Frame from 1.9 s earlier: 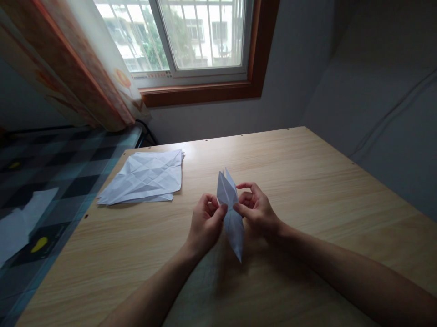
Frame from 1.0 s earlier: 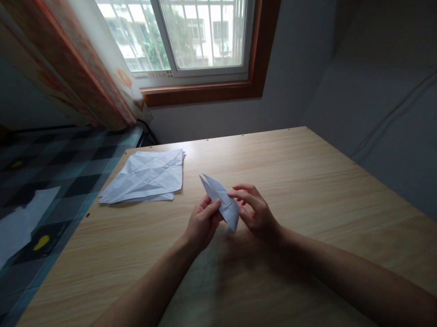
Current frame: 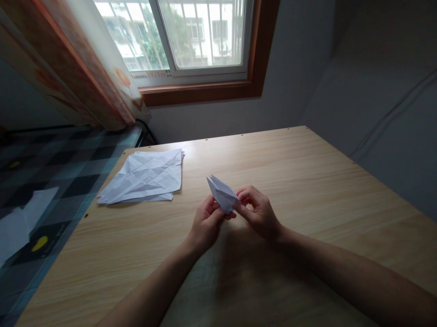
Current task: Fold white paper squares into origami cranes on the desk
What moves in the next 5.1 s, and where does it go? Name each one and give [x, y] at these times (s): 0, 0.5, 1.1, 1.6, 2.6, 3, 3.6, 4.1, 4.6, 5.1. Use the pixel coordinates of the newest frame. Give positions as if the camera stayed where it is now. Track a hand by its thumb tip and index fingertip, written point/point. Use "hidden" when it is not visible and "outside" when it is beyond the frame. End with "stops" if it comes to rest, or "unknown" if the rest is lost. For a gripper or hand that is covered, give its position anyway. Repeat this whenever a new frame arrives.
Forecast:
white origami crane: [224, 195] [226, 196] [233, 193] [233, 194] [228, 193] [225, 194] [232, 211] [235, 216] [233, 211] [226, 214]
left hand: [229, 207]/[229, 202] [231, 206]/[232, 203] [240, 217]/[228, 206] [239, 217]/[232, 208] [227, 204]/[216, 202] [230, 207]/[224, 195] [235, 217]/[241, 217] [238, 221]/[240, 217] [234, 217]/[232, 212] [235, 211]/[229, 215]
right hand: [234, 204]/[239, 206] [233, 205]/[234, 192] [233, 204]/[241, 206] [232, 215]/[238, 205] [236, 203]/[239, 188] [234, 208]/[237, 197] [240, 209]/[239, 192] [243, 207]/[240, 195] [242, 203]/[240, 203] [239, 211]/[235, 213]

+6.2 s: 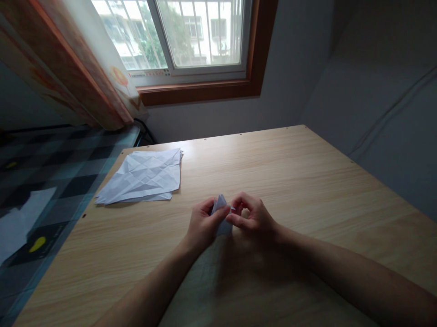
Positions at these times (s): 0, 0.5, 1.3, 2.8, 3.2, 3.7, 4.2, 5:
white origami crane: [223, 213] [225, 213] [228, 202] [228, 210] [231, 212] [231, 216] [230, 216] [229, 192]
left hand: [230, 208]/[225, 215] [233, 209]/[230, 202] [225, 204]/[220, 206] [241, 222]/[228, 218] [230, 214]/[228, 225] [229, 213]/[226, 230] [227, 216]/[221, 215] [208, 198]/[198, 197]
right hand: [227, 217]/[234, 214] [228, 215]/[231, 206] [227, 219]/[231, 203] [231, 225]/[233, 213] [237, 222]/[235, 214] [233, 215]/[236, 219] [233, 212]/[237, 218] [249, 181]/[256, 185]

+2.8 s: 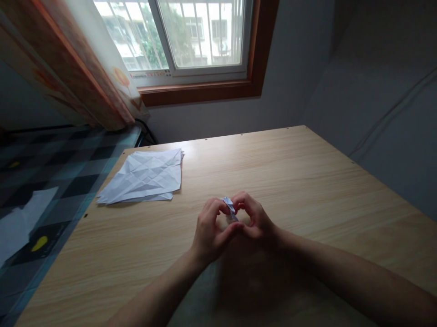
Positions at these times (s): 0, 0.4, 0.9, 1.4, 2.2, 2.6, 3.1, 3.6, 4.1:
white origami crane: [229, 210] [232, 212] [232, 216] [231, 216] [230, 192] [231, 192] [231, 196] [234, 192] [233, 191]
left hand: [242, 222]/[229, 219] [231, 214]/[229, 225] [230, 213]/[227, 230] [228, 216]/[222, 215] [209, 198]/[199, 197] [215, 196]/[214, 195] [220, 200]/[211, 196] [215, 195]/[206, 193] [215, 194]/[204, 193]
right hand: [232, 225]/[234, 213] [238, 222]/[236, 214] [234, 215]/[237, 219] [234, 212]/[238, 218] [250, 181]/[256, 185] [250, 184]/[247, 183] [241, 190]/[244, 187] [250, 181]/[252, 186] [250, 180]/[253, 185]

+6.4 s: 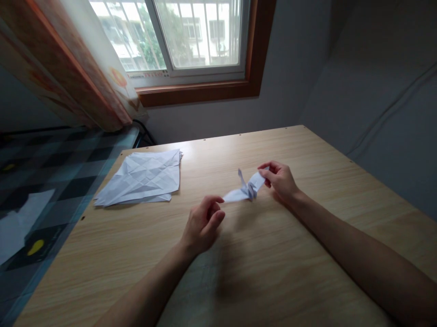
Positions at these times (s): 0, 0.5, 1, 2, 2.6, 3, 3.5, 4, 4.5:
white origami crane: [247, 190] [299, 149] stops
creased white paper square: [143, 175] [143, 175] [142, 176] [201, 181] [228, 196] [229, 196] [231, 195] [232, 193] [237, 150]
left hand: [225, 211]/[223, 205] [223, 207]/[222, 207] [180, 190]/[167, 173] [215, 206]/[221, 196] [226, 217]/[221, 191] [219, 214]/[211, 189] [220, 214]/[211, 188] [220, 213]/[210, 184] [205, 194]/[181, 167]
right hand: [262, 169]/[263, 169] [303, 157]/[307, 157] [304, 156]/[312, 154] [270, 179]/[269, 168] [234, 219]/[224, 191] [244, 209]/[241, 182] [253, 180]/[259, 161] [251, 186]/[248, 177] [262, 175]/[263, 175]

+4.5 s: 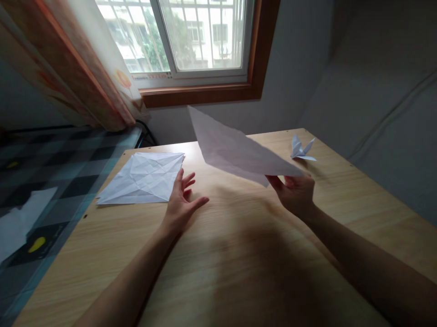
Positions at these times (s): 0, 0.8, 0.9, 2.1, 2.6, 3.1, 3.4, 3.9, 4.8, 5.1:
creased white paper square: [239, 153] [233, 195] [232, 192] [227, 201] [224, 201] [220, 199] [220, 195] [217, 195] [215, 193] [213, 191]
left hand: [206, 195]/[182, 167] [206, 213]/[217, 202] [208, 211]/[214, 206] [223, 216]/[221, 194] [219, 218]/[233, 208] [228, 224]/[227, 214] [227, 220]/[227, 212] [217, 208]/[222, 199] [220, 214]/[223, 209] [214, 205]/[215, 207]
right hand: [263, 177]/[264, 178] [256, 196]/[251, 193] [255, 196]/[255, 193] [240, 215]/[238, 190] [244, 224]/[240, 188] [247, 219]/[243, 217] [246, 217]/[240, 220] [244, 201]/[237, 189] [239, 210]/[239, 206] [247, 200]/[249, 179]

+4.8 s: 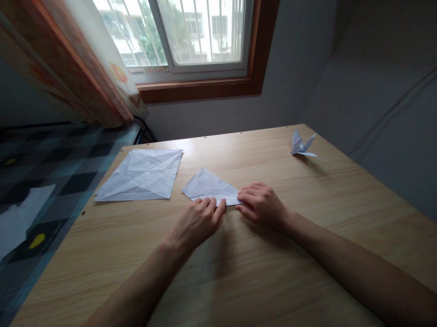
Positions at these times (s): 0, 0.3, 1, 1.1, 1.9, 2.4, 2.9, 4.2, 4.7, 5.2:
creased white paper square: [213, 190] [212, 187] [225, 199] [225, 199] [227, 198] [227, 199] [227, 201] [237, 196] [231, 198] [237, 201]
left hand: [219, 211]/[222, 205] [213, 202]/[214, 204] [211, 200]/[207, 183] [213, 202]/[214, 186] [225, 215]/[230, 202] [225, 217]/[225, 208] [218, 218]/[225, 209] [246, 230]/[227, 183] unknown
right hand: [238, 207]/[239, 203] [246, 196]/[248, 176] [242, 210]/[235, 213] [243, 213]/[236, 215] [238, 203]/[232, 196] [253, 191]/[245, 190] [263, 188]/[249, 178] [233, 211]/[234, 203] [233, 218]/[231, 196] [233, 215]/[233, 196]

